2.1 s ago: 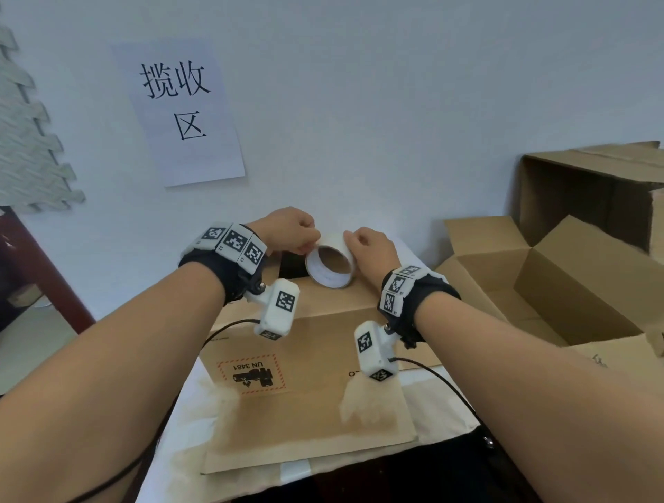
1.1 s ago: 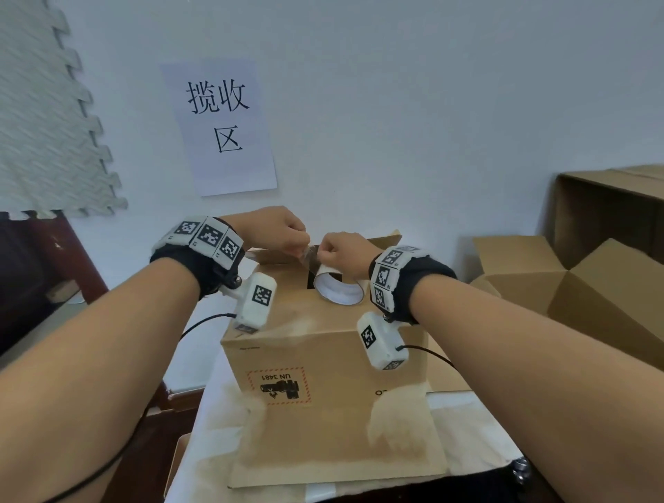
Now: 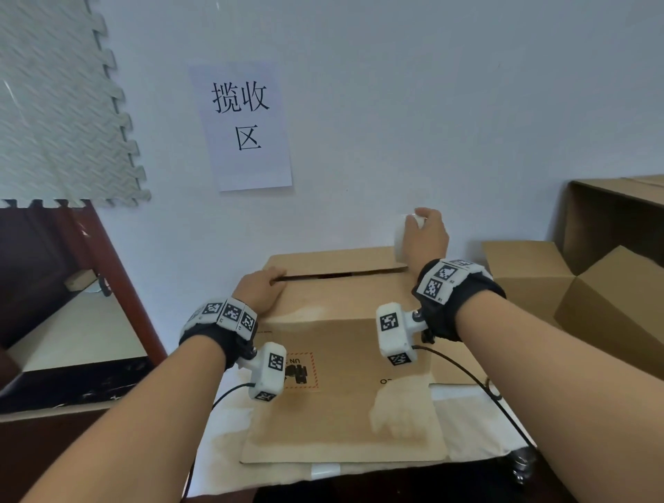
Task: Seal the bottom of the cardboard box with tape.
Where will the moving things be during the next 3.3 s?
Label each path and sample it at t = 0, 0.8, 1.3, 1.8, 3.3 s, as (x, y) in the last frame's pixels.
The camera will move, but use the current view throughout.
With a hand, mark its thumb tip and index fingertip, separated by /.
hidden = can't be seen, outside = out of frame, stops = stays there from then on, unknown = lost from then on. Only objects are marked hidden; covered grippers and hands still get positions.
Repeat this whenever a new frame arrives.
roll of clear tape: (405, 236) (439, 259) (441, 249) (329, 256) (293, 276)
left hand: (283, 280)/(284, 270) (282, 282)/(284, 280) (275, 286)/(279, 282) (276, 287)/(279, 283) (269, 258)/(272, 265)
right hand: (418, 216)/(419, 210) (424, 271)/(423, 239) (427, 265)/(423, 229) (346, 238)/(319, 233) (278, 256)/(273, 261)

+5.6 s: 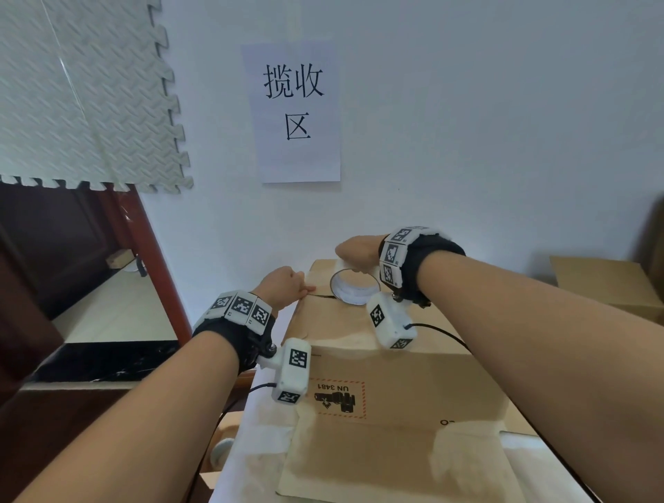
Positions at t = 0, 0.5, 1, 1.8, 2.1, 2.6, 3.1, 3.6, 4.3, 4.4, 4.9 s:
roll of clear tape: (355, 284) (344, 285) (332, 284) (328, 283) stops
right hand: (350, 260)/(351, 267) (321, 259)/(335, 276) (313, 262)/(325, 270) (321, 264)/(322, 273) (314, 265)/(314, 267) (312, 264)/(316, 267) (316, 265)/(319, 270) (317, 264)/(318, 267) (318, 264)/(318, 267) (317, 263)/(318, 267) (314, 257)/(322, 254)

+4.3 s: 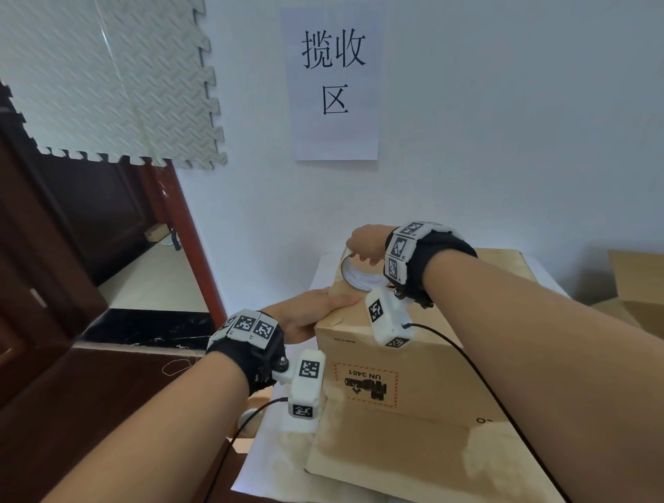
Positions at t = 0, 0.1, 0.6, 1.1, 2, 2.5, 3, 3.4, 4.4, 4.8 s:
roll of clear tape: (364, 271) (366, 271) (370, 273) (385, 271) (403, 275) (516, 275) stops
cardboard box with UN 3481 label: (425, 347) (425, 347) (425, 347) (425, 347) (425, 347) (425, 347) (428, 342) (434, 328) (435, 327) (435, 333)
left hand: (360, 297)/(366, 301) (358, 295)/(364, 302) (359, 286)/(353, 270) (355, 287)/(345, 283) (352, 288)/(348, 286) (356, 287)/(356, 280) (354, 284)/(357, 276) (371, 247)/(381, 241) (363, 259)/(369, 254) (375, 282)/(359, 274)
right hand: (353, 247)/(353, 250) (352, 246)/(352, 250) (349, 239)/(357, 236) (351, 236)/(368, 251) (365, 245)/(380, 248) (437, 248)/(444, 247) (527, 301)/(523, 292) (556, 295)/(540, 287) (550, 290)/(552, 277) (551, 305)/(528, 292)

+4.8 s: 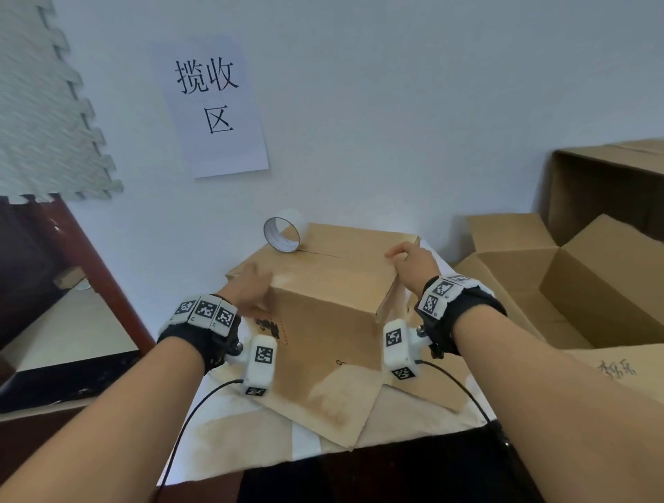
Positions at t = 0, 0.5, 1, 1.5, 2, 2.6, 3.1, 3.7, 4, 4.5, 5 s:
roll of clear tape: (284, 232) (284, 232) (284, 232) (284, 232) (284, 232) (284, 232) (284, 232) (284, 232) (284, 232) (284, 232) (302, 211)
cardboard box with UN 3481 label: (327, 306) (327, 310) (330, 304) (344, 307) (340, 298) (339, 302) (337, 301) (339, 297) stops
left hand: (269, 273)/(259, 270) (297, 308)/(278, 276) (308, 308)/(287, 276) (328, 293)/(302, 274) (317, 285)/(306, 271) (337, 311)/(328, 274) (339, 312)/(342, 272) (341, 310)/(343, 266) (339, 311)/(345, 272) (337, 308)/(345, 276) (335, 308)/(342, 279)
right hand: (402, 263)/(386, 257) (389, 271)/(402, 260) (400, 267)/(403, 263) (383, 276)/(402, 263) (368, 284)/(352, 285) (370, 297)/(344, 291) (360, 283)/(342, 291) (354, 280)/(382, 264) (352, 281)/(381, 268) (347, 221)/(351, 215) (317, 212)/(330, 216)

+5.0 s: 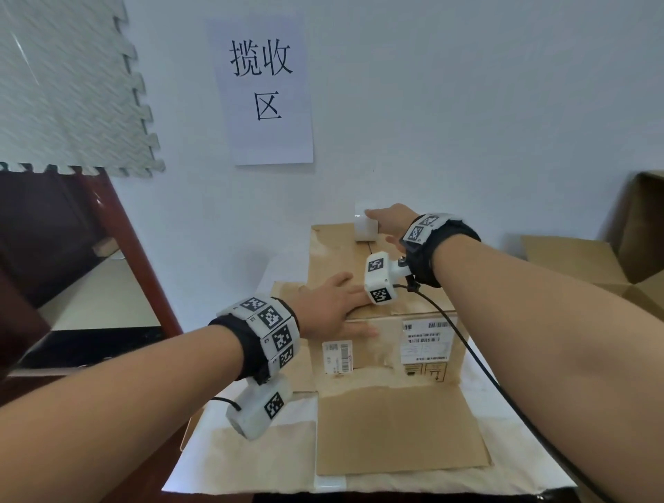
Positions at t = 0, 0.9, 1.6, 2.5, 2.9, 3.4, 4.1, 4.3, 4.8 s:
roll of clear tape: (365, 222) (390, 263) (399, 284) (438, 304) (434, 314) (419, 313) (431, 328) stops
black-handled scissors: (662, 501) (662, 501) (662, 501) (662, 501) (662, 501) (662, 501) (587, 413) (596, 423) (573, 296)
left hand: (378, 329)/(386, 296) (372, 330)/(385, 293) (379, 328)/(391, 290) (381, 331)/(390, 285) (355, 238)/(344, 261) (385, 250)/(372, 235) (384, 252)/(367, 236) (385, 253)/(367, 236) (367, 228)/(371, 239)
right hand: (364, 216)/(376, 221) (375, 231)/(375, 240) (393, 239)/(393, 246) (392, 262)/(386, 262) (386, 276)/(383, 284) (482, 283)/(464, 275) (565, 403)/(581, 402) (565, 418)/(573, 412) (506, 287)/(513, 294)

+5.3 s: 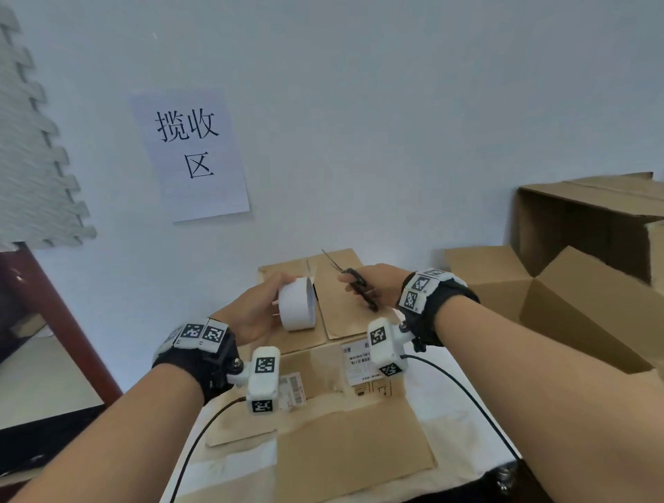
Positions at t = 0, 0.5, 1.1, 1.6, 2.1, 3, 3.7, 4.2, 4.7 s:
black-handled scissors: (349, 277) (331, 276) (324, 270) (327, 274) (324, 275) (322, 275) stops
left hand: (296, 280)/(302, 290) (289, 281)/(290, 290) (286, 286)/(289, 296) (285, 289)/(285, 298) stops
right hand: (337, 279)/(349, 290) (324, 281)/(332, 289) (324, 270)/(329, 284) (325, 284)/(332, 294) (320, 287)/(329, 297) (321, 276)/(328, 290) (321, 284)/(331, 293) (315, 281)/(328, 294) (312, 277)/(328, 295)

